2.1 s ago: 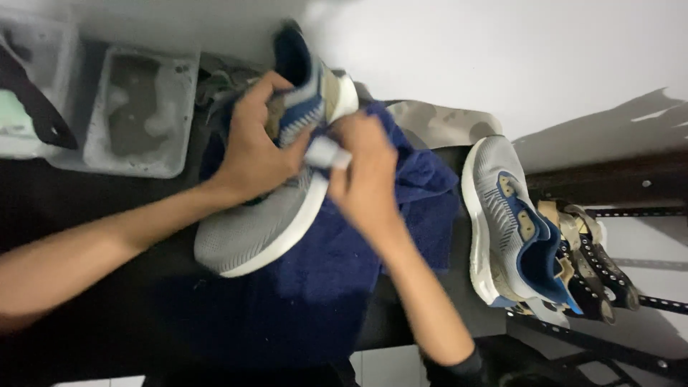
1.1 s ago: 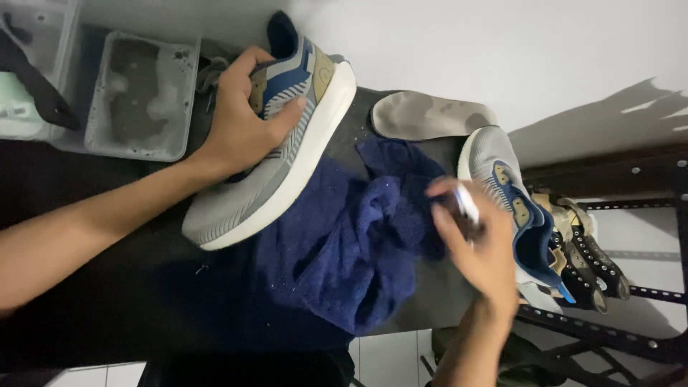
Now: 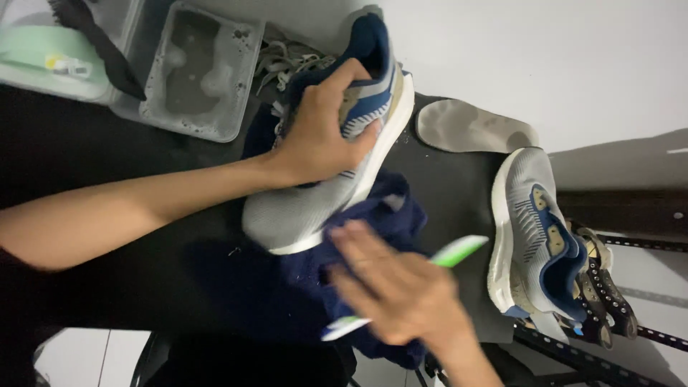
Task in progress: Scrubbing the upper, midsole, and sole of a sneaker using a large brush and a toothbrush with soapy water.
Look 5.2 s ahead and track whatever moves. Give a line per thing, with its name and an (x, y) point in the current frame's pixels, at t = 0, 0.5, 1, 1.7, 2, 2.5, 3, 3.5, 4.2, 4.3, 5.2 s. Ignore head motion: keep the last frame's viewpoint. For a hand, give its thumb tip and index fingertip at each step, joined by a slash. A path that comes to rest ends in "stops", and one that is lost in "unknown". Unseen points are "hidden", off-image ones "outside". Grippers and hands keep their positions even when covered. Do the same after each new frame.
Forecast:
gray and blue sneaker: (335, 156) (328, 153) (331, 140) (325, 151) (327, 149) (329, 217) (277, 253) (326, 203) (286, 245) (279, 239) (288, 245)
green and white toothbrush: (403, 287) (432, 294) (353, 247) (375, 241) (466, 266) (401, 262) (442, 339) (453, 211) (205, 12) outside (249, 40)
navy blue towel: (371, 258) (421, 235) (388, 201) (417, 202) (429, 208) (408, 239) stops
left hand: (384, 120)/(366, 100) (371, 106)/(349, 85) (369, 111)/(349, 86) (356, 96)/(335, 61) (362, 94)/(340, 70) (372, 143)/(386, 146) (376, 182)/(405, 193) (397, 183)/(401, 145) (363, 206)/(379, 190) (353, 203)/(378, 184) (358, 199)/(381, 179)
right hand: (341, 273)/(330, 266) (382, 292)/(397, 249) (344, 242)/(348, 218) (352, 260)/(367, 224) (447, 233)/(457, 218) (324, 278)/(410, 196) (332, 339)/(368, 274) (390, 218)/(403, 193) (249, 45)/(210, 26) (222, 8)/outside (264, 51)/(274, 71)

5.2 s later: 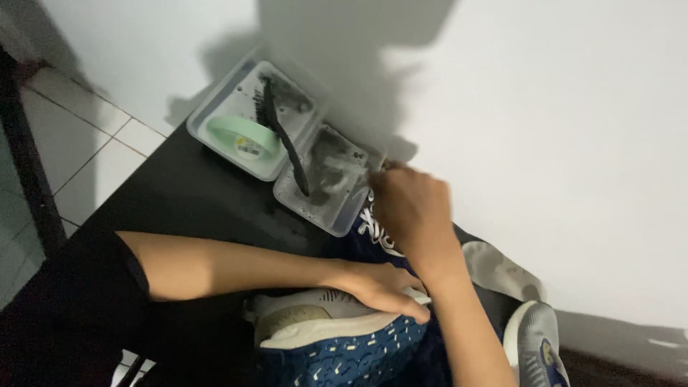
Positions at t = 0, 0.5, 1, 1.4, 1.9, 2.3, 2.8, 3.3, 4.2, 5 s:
gray and blue sneaker: (342, 335) (318, 324) (346, 331) (364, 339) (377, 339) (373, 336) (320, 329) (326, 345) (284, 322) (300, 289)
green and white toothbrush: (374, 172) (446, 202) (484, 309) (472, 311) (477, 319) (466, 324) (467, 319) (466, 324) (421, 331) (435, 324)
left hand: (425, 318)/(431, 300) (416, 301)/(426, 277) (418, 319)/(441, 289) (417, 323)/(443, 307) (433, 326)/(451, 307) (426, 325)/(450, 310) (382, 338)/(401, 305) (388, 336)/(385, 303) (328, 311)/(346, 313) (353, 298)/(357, 298)
right hand: (382, 183)/(382, 197) (449, 210)/(436, 204) (463, 301)/(467, 314) (440, 313)/(458, 318) (448, 331)/(456, 332) (435, 341)/(445, 340) (439, 329)/(444, 330) (434, 337)/(447, 336) (389, 374)/(404, 362) (398, 360)/(414, 349)

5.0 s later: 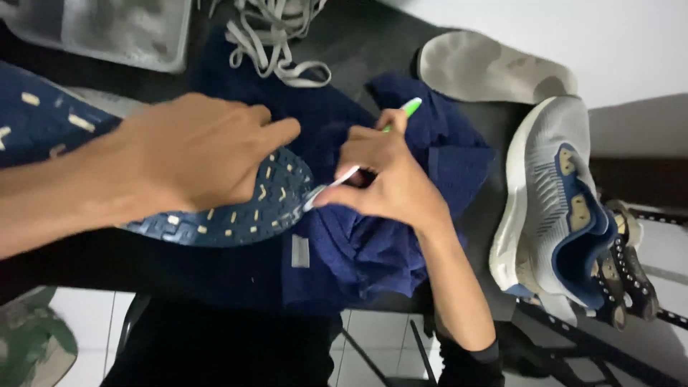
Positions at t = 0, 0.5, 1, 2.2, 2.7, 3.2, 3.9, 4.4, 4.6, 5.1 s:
gray and blue sneaker: (140, 161) (115, 157) (115, 156) (114, 161) (109, 163) (103, 148) (108, 151) (101, 142) (99, 150) (103, 151)
green and white toothbrush: (361, 159) (369, 163) (369, 162) (357, 167) (366, 153) (354, 155) (344, 126) (344, 144) (343, 164) (349, 167)
left hand: (243, 157)/(256, 155) (253, 170)/(275, 153) (246, 161)/(272, 148) (257, 170)/(273, 150) (246, 166)/(270, 157) (252, 169)/(273, 151) (260, 165)/(263, 151) (249, 162)/(274, 136) (251, 159)/(270, 144) (251, 159)/(270, 139)
right hand: (308, 217)/(341, 199) (319, 211)/(351, 194) (317, 211)/(348, 198) (304, 215)/(338, 199) (309, 208)/(334, 195) (286, 196)/(330, 200) (285, 193)/(333, 181) (280, 211)/(312, 203) (278, 216)/(318, 211) (281, 227)/(321, 219)

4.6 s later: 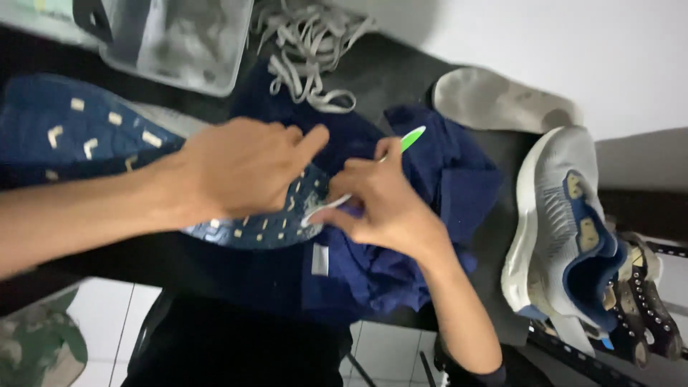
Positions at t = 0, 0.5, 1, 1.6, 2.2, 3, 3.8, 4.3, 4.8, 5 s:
gray and blue sneaker: (161, 159) (164, 160) (169, 168) (167, 165) (165, 172) (161, 175) (200, 154) stops
green and white toothbrush: (365, 180) (370, 183) (382, 170) (385, 158) (389, 170) (388, 171) (396, 144) (404, 134) (379, 155) (389, 148)
left hand: (283, 173)/(300, 161) (284, 173)/(301, 156) (274, 178)/(295, 166) (281, 178)/(303, 156) (275, 174)/(304, 159) (223, 226)/(292, 165) (288, 255)/(330, 161) (282, 253)/(328, 158) stops
right hand: (306, 223)/(341, 221) (307, 234)/(343, 229) (317, 197)/(357, 196) (312, 188)/(349, 199) (321, 186)/(358, 199) (310, 194)/(341, 186) (328, 191)/(364, 191) (339, 167)/(366, 173) (327, 196)/(359, 195) (325, 192)/(355, 191)

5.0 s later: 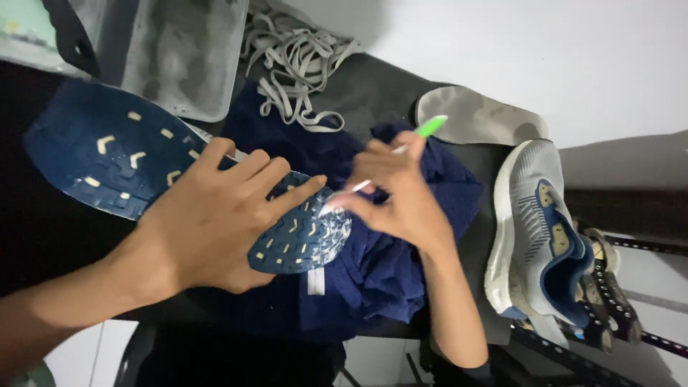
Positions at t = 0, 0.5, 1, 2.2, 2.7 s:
green and white toothbrush: (381, 169) (379, 176) (389, 176) (385, 173) (371, 195)
right hand: (321, 215)/(348, 210) (325, 214)/(349, 210) (328, 211)/(351, 207) (319, 228)/(352, 223) (312, 234)/(347, 230)

